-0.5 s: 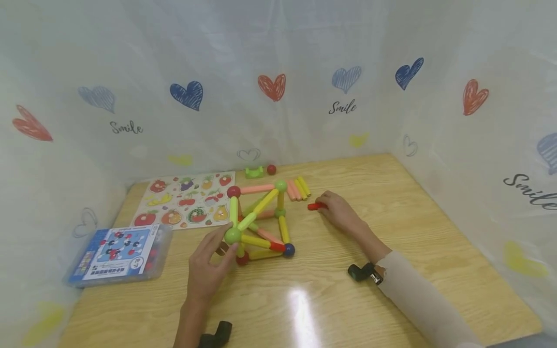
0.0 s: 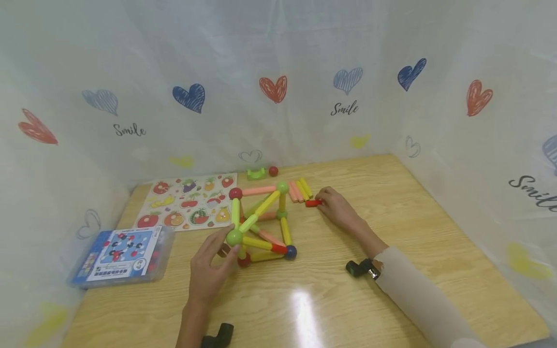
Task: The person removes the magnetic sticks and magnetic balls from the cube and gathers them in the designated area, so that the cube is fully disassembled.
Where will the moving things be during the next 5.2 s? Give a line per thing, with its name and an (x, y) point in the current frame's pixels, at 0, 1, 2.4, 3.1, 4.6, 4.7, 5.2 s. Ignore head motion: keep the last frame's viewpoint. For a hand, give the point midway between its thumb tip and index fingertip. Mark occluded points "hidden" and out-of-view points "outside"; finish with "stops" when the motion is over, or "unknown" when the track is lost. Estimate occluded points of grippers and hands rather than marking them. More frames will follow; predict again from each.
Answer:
right hand: (314, 204) (309, 208) (303, 207) (312, 211) (292, 194) (293, 195) (285, 198)

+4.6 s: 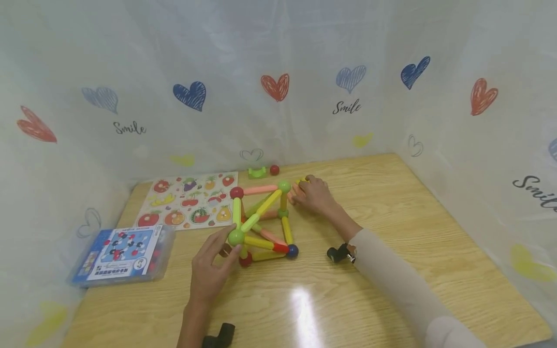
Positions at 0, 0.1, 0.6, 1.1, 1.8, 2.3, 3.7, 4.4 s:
right hand: (293, 193) (294, 194) (286, 197) (289, 199) (311, 206) (316, 209) (286, 244) (314, 209)

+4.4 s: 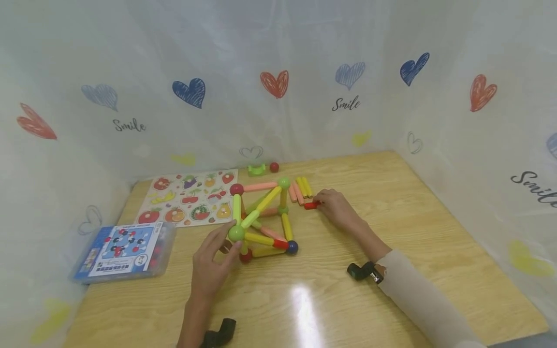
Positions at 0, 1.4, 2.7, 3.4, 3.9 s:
short red magnetic stick: (281, 245) (281, 245) (281, 245) (279, 251) (311, 215)
right hand: (313, 205) (308, 208) (285, 246) (279, 251) (309, 219)

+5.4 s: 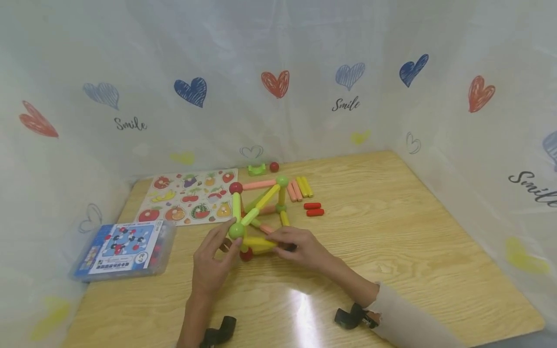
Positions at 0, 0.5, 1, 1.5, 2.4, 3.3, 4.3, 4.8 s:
long yellow magnetic stick: (260, 243) (298, 205) (318, 184) (311, 185) hidden hidden hidden hidden
right hand: (266, 250) (304, 210) (319, 187) (313, 193) (280, 182) (275, 188) (276, 192) (277, 183)

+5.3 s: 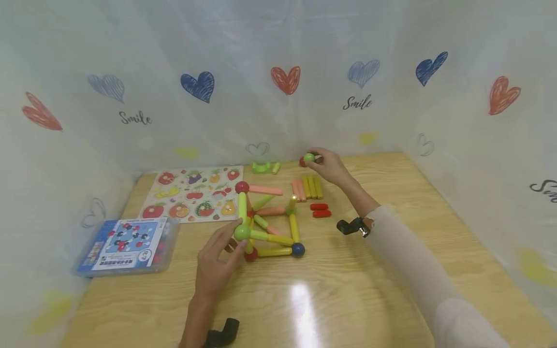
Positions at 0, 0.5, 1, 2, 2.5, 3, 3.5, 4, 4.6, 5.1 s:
green magnetic ball: (309, 159) (324, 163) (315, 165) (307, 165) hidden hidden hidden (309, 173) stops
red magnetic ball: (303, 162) (314, 163) (305, 162) (294, 165) stops
short light green magnetic stick: (276, 168) (276, 168) (276, 168) (276, 168) (276, 168) (272, 169) (281, 168) (307, 191) (320, 220) hidden
right hand: (305, 158) (321, 163) (313, 163) (306, 163) (283, 165) (273, 169) (280, 171) (306, 197) (319, 222) (314, 218)

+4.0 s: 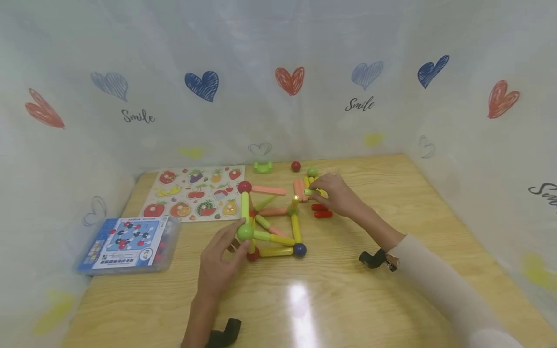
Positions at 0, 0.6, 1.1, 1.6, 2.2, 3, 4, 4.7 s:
short light green magnetic stick: (311, 191) (322, 219) hidden hidden hidden (327, 220) stops
long yellow magnetic stick: (295, 202) (295, 202) (295, 202) (299, 207) (307, 221) (328, 184) (328, 189) (328, 189)
right hand: (309, 197) (321, 222) (316, 218) (300, 210) (311, 224) (330, 189) (304, 226) (286, 247)

